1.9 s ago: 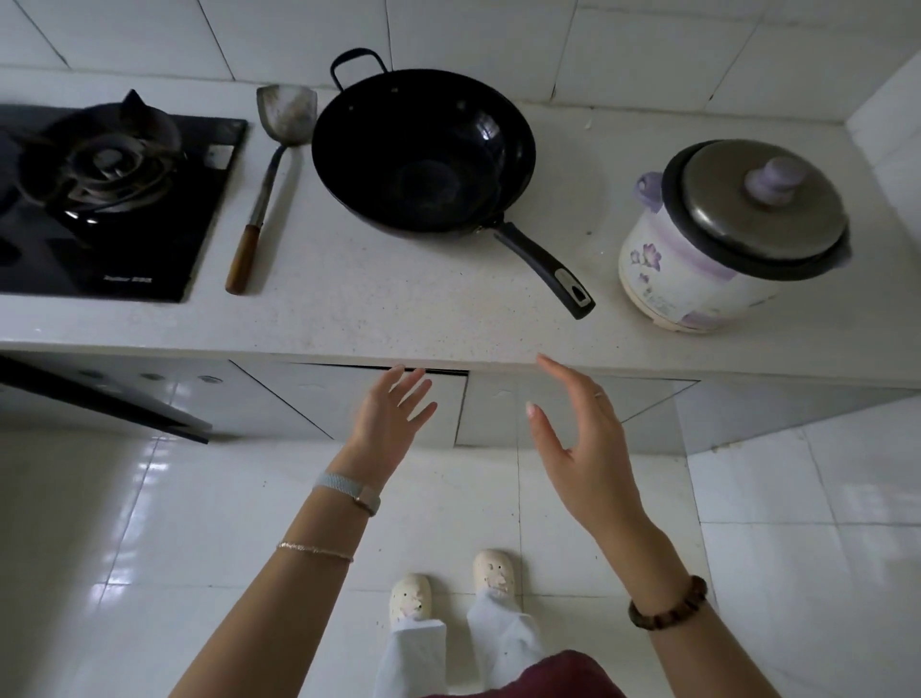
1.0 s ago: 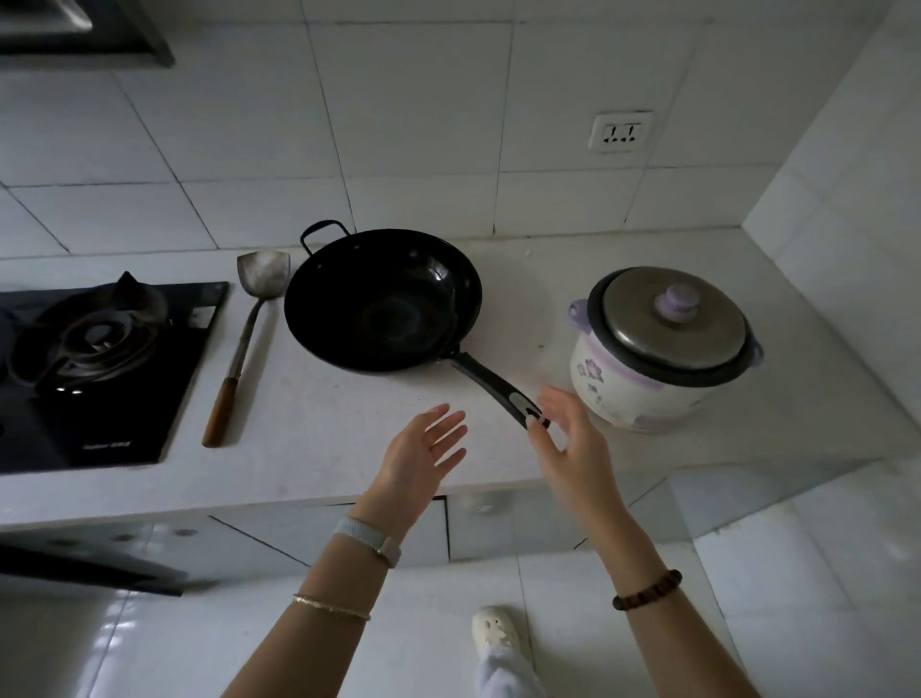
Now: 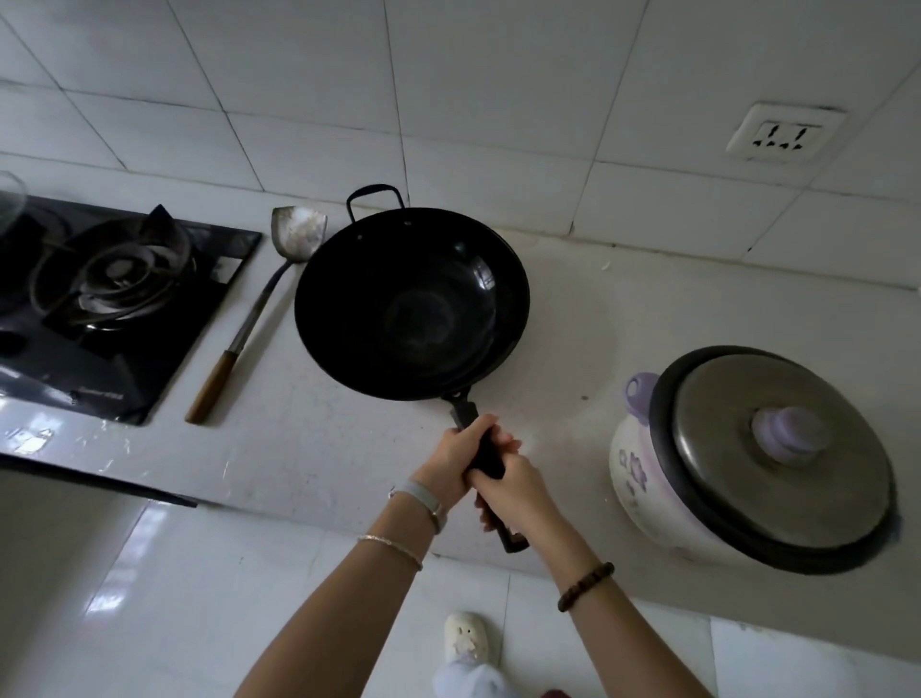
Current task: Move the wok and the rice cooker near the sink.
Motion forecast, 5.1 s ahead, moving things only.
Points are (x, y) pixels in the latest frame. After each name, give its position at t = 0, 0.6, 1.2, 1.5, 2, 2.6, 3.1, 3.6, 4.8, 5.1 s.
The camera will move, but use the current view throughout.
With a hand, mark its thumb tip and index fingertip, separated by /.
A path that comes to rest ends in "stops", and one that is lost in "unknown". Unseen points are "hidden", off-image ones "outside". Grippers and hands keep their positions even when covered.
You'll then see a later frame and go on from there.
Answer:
black wok: (412, 304) (402, 311) (124, 342) outside outside outside outside outside outside outside
left hand: (500, 420)/(501, 432) (475, 434)/(474, 447) (246, 487)/(247, 506) outside outside outside outside outside outside outside
right hand: (471, 467)/(474, 468) (444, 475)/(446, 468) (206, 563)/(210, 541) outside outside outside outside outside outside outside

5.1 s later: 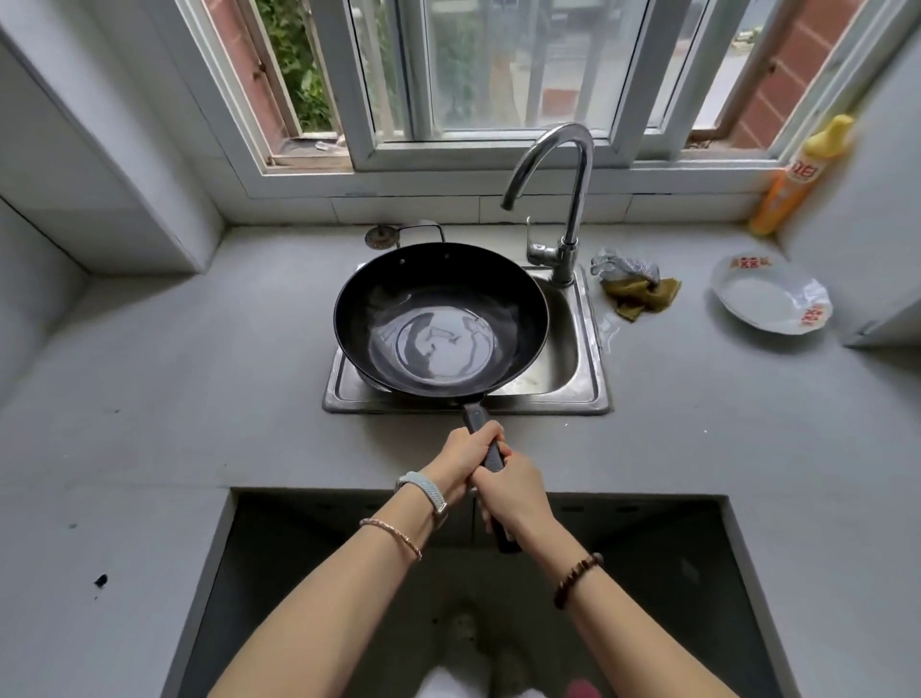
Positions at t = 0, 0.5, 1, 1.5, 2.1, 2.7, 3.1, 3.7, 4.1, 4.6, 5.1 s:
black wok: (440, 321) (445, 321) (443, 324) (444, 325) (454, 339) stops
left hand: (501, 434)/(501, 442) (494, 426)/(493, 428) (497, 425)/(493, 431) (486, 425)/(489, 433) (539, 390)/(538, 358) outside unknown
right hand: (477, 471)/(478, 472) (465, 455)/(467, 450) (462, 457)/(471, 442) (460, 450)/(477, 445) (628, 446)/(683, 417) outside unknown

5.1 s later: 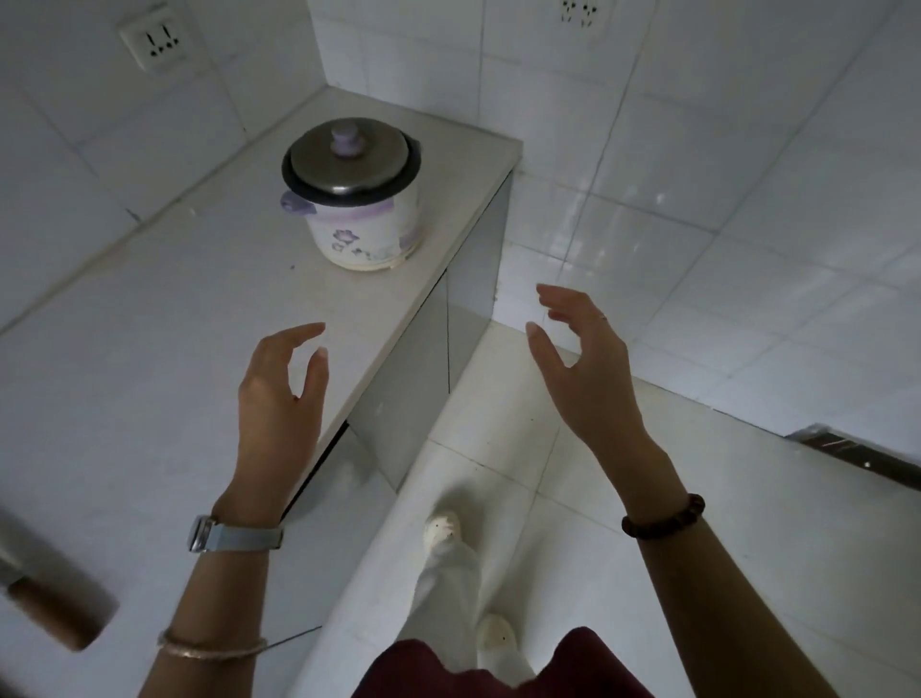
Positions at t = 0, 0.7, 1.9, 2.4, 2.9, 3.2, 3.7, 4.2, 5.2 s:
white and purple rice cooker with steel lid: (354, 193) (354, 193) (358, 207) (297, 262) (257, 645) outside outside outside hidden
left hand: (318, 351)/(317, 325) (279, 189)/(273, 179) (283, 204)/(299, 218) (229, 305)/(263, 296) outside outside unknown
right hand: (536, 328)/(540, 290) (427, 132)/(427, 111) (413, 131)/(411, 140) (336, 149)/(335, 165) (229, 459)/(232, 478) outside outside unknown

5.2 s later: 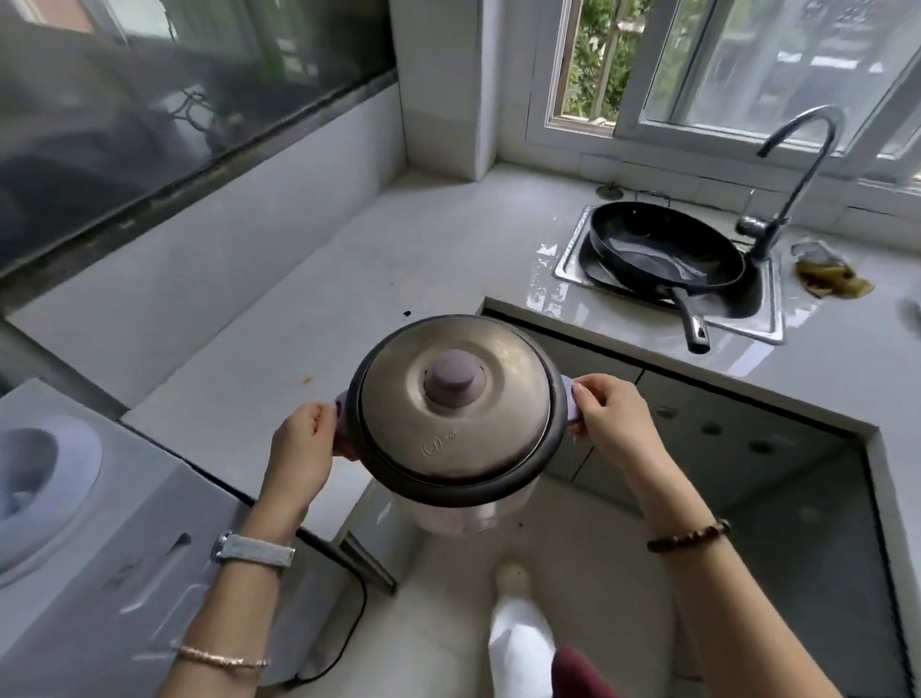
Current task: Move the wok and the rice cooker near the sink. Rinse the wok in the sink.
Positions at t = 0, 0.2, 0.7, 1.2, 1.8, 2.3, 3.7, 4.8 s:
white and purple rice cooker with steel lid: (455, 419) (443, 390) (383, 357) (329, 338) (325, 337) (316, 350) stops
left hand: (330, 401)/(341, 431) (340, 366)/(350, 394) (291, 336)/(316, 350) (230, 315)/(251, 326) (235, 307)/(246, 322) (238, 241)/(224, 233) (684, 205)/(683, 194) (680, 192)/(678, 182)
right hand: (582, 385)/(562, 396) (557, 322)/(543, 331) (457, 251)/(451, 263) (380, 228)/(373, 241) (367, 223)/(360, 233) (381, 185)/(380, 178) (803, 226)/(816, 213) (765, 203)/(771, 193)

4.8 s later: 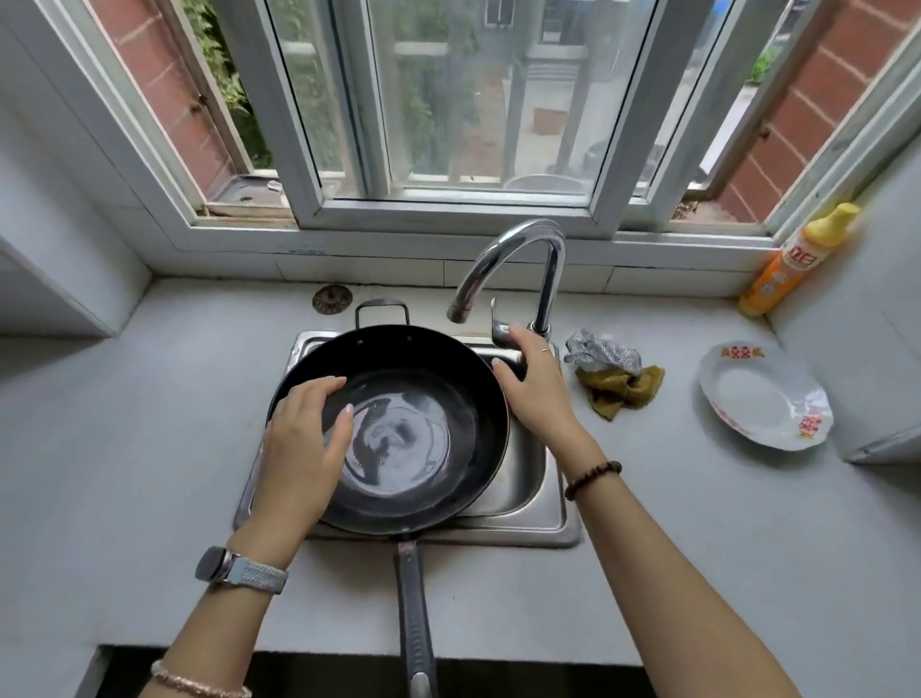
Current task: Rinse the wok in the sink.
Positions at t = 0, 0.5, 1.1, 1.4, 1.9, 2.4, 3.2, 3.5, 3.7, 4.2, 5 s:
black wok: (390, 429) (390, 429) (390, 429) (390, 429) (390, 429) (395, 404) (419, 418) (419, 439) stops
left hand: (346, 412)/(343, 383) (348, 419)/(343, 391) (326, 455)/(320, 426) (328, 487)/(325, 456) (366, 573)/(370, 575) (444, 594)/(437, 632) (443, 653)/(439, 684) (435, 687)/outside (430, 671)/outside outside (456, 674)/outside
right hand: (498, 361)/(505, 331) (485, 335)/(487, 310) (492, 343)/(493, 311) (500, 400)/(488, 388) (446, 566)/(446, 583) (402, 631)/(421, 610) outside outside outside outside outside

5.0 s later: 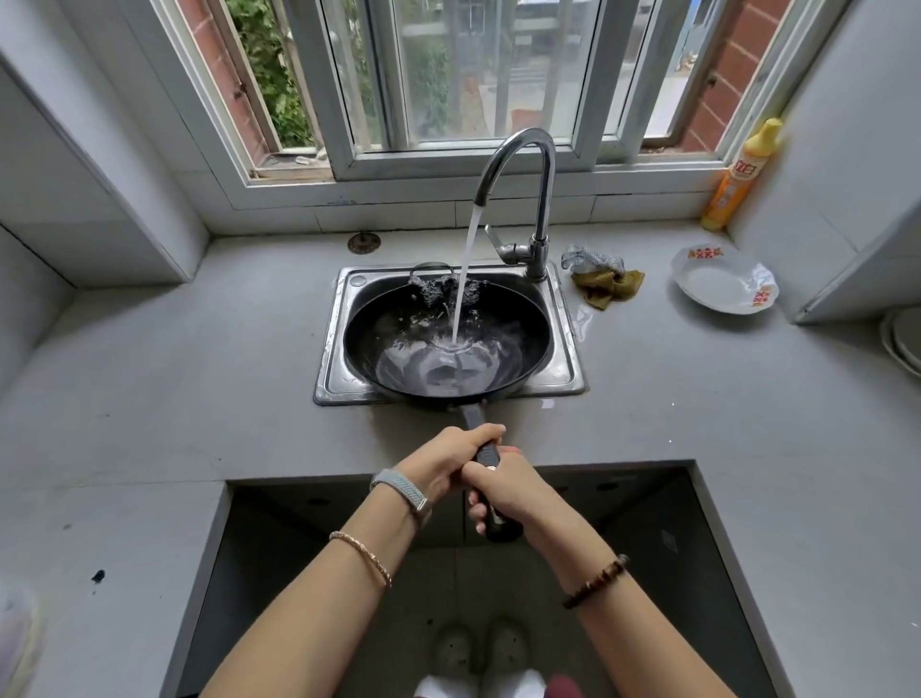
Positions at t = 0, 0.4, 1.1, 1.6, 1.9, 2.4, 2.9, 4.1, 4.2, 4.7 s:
black wok: (448, 338) (446, 344) (448, 341) (448, 343) (447, 339) (448, 343) (447, 340) (449, 339) (449, 340) (454, 320)
left hand: (504, 431)/(503, 455) (509, 478)/(503, 505) (501, 441)/(499, 465) (505, 472)/(498, 495) (495, 423)/(491, 444) (500, 471)/(492, 493) (494, 436)/(486, 456) (481, 433)/(476, 459) (483, 434)/(476, 458) (492, 428)/(481, 445)
right hand: (467, 476)/(465, 472) (472, 529)/(466, 521) (460, 489)/(458, 488) (461, 523)/(456, 520) (455, 476)/(454, 478) (458, 529)/(451, 525) (447, 487)/(442, 490) (428, 483)/(446, 482) (430, 484)/(445, 480) (444, 483)/(453, 464)

